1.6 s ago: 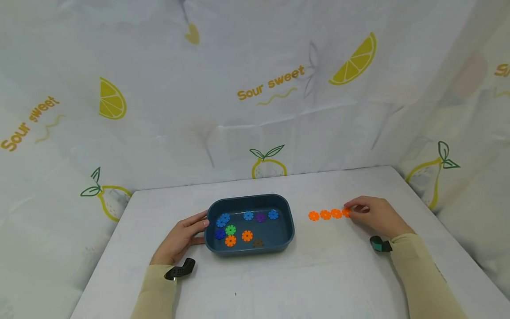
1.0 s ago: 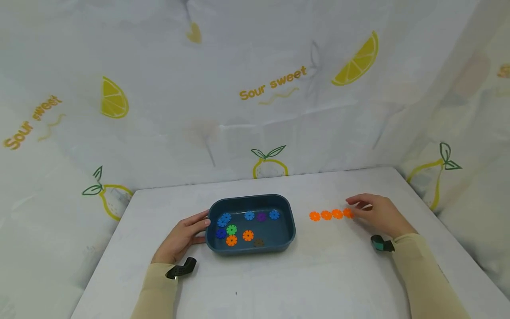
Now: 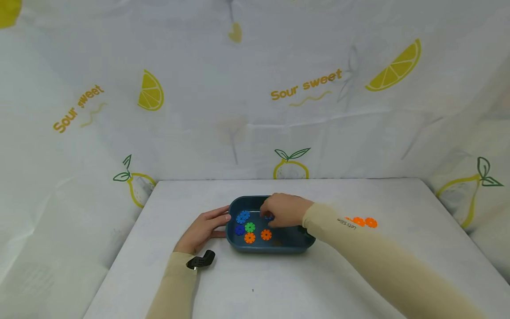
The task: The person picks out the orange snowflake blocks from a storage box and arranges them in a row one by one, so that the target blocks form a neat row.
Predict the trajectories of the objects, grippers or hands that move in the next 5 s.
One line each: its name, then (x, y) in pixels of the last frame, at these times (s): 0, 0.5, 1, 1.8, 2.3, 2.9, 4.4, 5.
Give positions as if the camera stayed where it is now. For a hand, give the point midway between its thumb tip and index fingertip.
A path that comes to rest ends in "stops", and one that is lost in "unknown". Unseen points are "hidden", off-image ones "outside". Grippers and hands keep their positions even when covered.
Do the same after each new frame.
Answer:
orange snowflake block: (266, 235) (266, 235) (264, 233) (263, 232) (261, 229) (281, 208) (388, 223) (387, 223)
right hand: (272, 223) (268, 237) (266, 235) (268, 236) (266, 234) (285, 212) (392, 226) (392, 227)

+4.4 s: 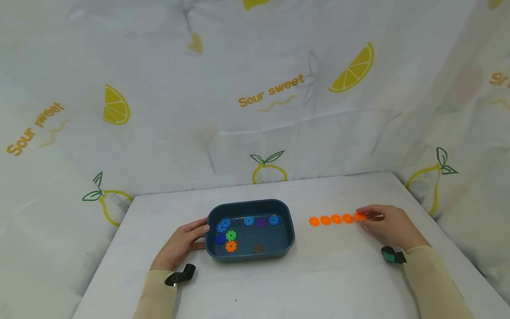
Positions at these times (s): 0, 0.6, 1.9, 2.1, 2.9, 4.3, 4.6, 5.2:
right hand: (364, 219) (365, 220) (365, 219) (365, 219) (358, 208) (229, 248) stops

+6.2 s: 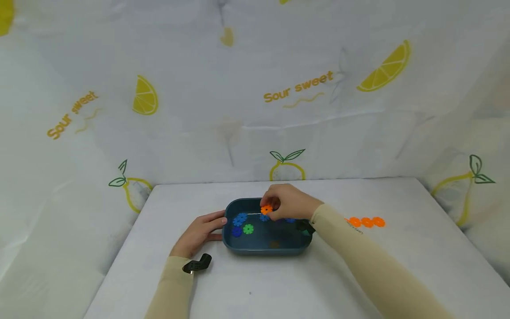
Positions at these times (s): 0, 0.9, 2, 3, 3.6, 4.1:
orange snowflake block: (266, 209) (350, 204) (391, 216) stops
right hand: (271, 214) (354, 207) (395, 220) stops

